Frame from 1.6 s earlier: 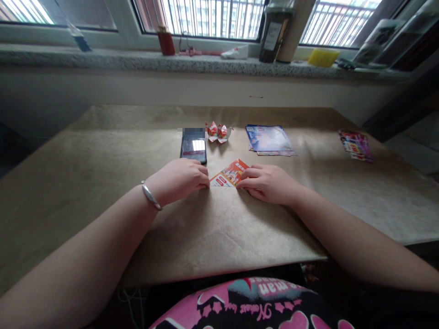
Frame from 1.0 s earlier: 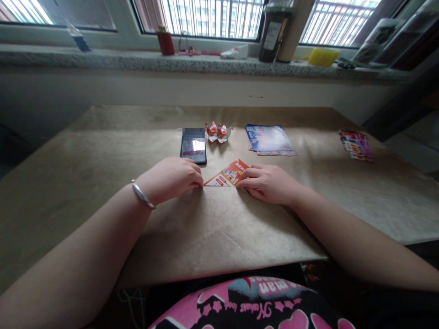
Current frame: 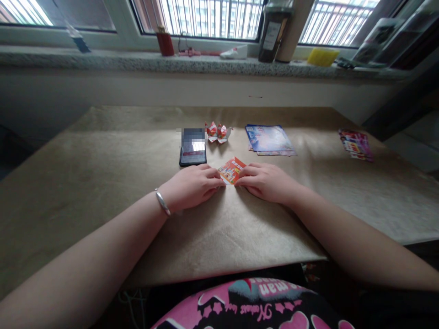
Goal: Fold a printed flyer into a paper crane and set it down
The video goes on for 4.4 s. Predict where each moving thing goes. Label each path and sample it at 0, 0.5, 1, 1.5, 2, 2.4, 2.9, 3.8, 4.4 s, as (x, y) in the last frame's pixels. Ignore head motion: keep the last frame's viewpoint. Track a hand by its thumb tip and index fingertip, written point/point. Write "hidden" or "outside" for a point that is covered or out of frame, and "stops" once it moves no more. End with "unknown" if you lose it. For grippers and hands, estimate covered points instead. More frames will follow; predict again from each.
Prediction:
left hand: (217, 188)/(225, 187) (216, 185)/(218, 185) (219, 186)/(228, 184) (222, 192)/(233, 181) (223, 194)/(232, 181) (222, 192)/(231, 183) (221, 191)/(226, 184) (216, 181)/(218, 170) (215, 180)/(221, 160)
right hand: (244, 185)/(236, 186) (249, 183)/(240, 185) (248, 181)/(241, 184) (247, 180)/(239, 183) (259, 178)/(251, 184) (271, 175)/(264, 183) (267, 173)/(262, 179) (248, 182)/(242, 170) (249, 177)/(246, 169)

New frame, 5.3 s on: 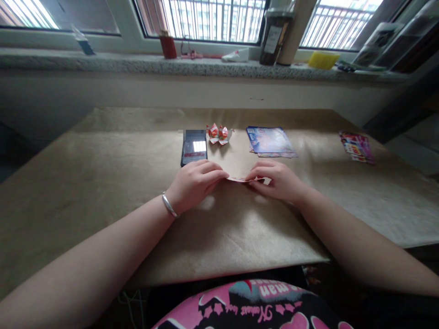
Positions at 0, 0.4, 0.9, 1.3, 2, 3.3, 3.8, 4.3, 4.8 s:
left hand: (222, 177)/(227, 178) (227, 185)/(230, 181) (226, 183)/(226, 180) (224, 182)/(224, 177) (221, 179)/(221, 179) (217, 197)/(227, 194) (223, 197)/(233, 191) (224, 198)/(232, 189) (217, 188)/(220, 186)
right hand: (251, 183)/(247, 184) (250, 184)/(252, 188) (248, 185)/(255, 188) (246, 184)/(254, 186) (248, 172)/(255, 176) (250, 173)/(256, 176) (245, 180)/(236, 176) (250, 185)/(247, 183) (248, 186)/(242, 181)

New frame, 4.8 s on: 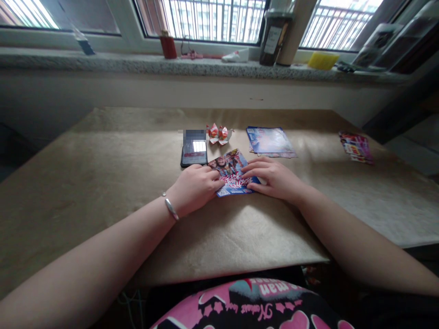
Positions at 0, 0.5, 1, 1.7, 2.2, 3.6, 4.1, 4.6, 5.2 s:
colorful printed flyer: (233, 175) (230, 174) (230, 171) (230, 170) (228, 171) (229, 167) stops
left hand: (217, 188)/(220, 186) (216, 189)/(218, 186) (227, 193)/(224, 192) (219, 182)/(215, 185) (217, 180)/(213, 182) (220, 182)/(219, 182) stops
right hand: (247, 186)/(242, 180) (247, 194)/(244, 190) (248, 190)/(246, 191) (250, 187)/(245, 183) (245, 186)/(237, 187) (248, 179)/(239, 179) stops

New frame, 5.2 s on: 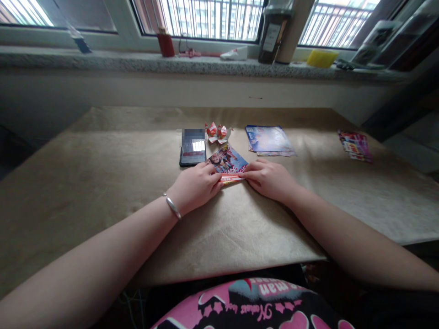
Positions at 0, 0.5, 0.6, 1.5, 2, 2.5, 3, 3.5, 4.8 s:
left hand: (223, 183)/(220, 180) (224, 184)/(221, 181) (223, 184)/(222, 180) (223, 184)/(222, 180) (225, 185)/(227, 178) (226, 186)/(230, 179) (232, 194)/(234, 178) stops
right hand: (248, 178)/(239, 178) (247, 178)/(239, 178) (247, 178)/(239, 178) (246, 178)/(239, 178) (246, 178)/(240, 179) (249, 177)/(249, 180) (255, 176)/(251, 178) (258, 175)/(256, 177) (261, 177)/(259, 180)

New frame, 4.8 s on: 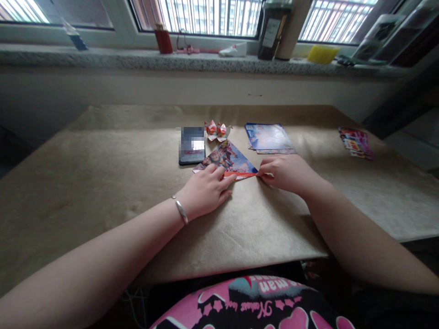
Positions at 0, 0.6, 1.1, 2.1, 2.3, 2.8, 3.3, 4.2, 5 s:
right hand: (262, 175)/(261, 178) (265, 171)/(262, 175) (250, 179)/(243, 182) (245, 182)/(239, 183) (247, 180)/(243, 183) (253, 179)/(249, 182) (260, 176)/(256, 179) (269, 174)/(266, 177) (248, 180)/(245, 184)

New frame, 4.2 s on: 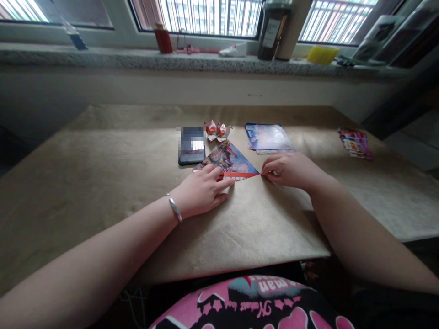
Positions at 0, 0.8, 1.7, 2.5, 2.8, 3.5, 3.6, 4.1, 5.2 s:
left hand: (228, 196)/(233, 183) (228, 195)/(235, 181) (227, 192)/(235, 182) (218, 189)/(219, 191) (217, 189)/(218, 193) (213, 192)/(214, 197) (213, 192)/(212, 196) (216, 191)/(220, 193) (218, 187)/(214, 189)
right hand: (269, 173)/(265, 177) (248, 180)/(244, 184) (240, 184)/(235, 184) (244, 183)/(239, 185) (245, 183)/(241, 185) (247, 183)/(241, 186) (247, 183)/(242, 186) (246, 184)/(237, 186) (272, 170)/(264, 178)

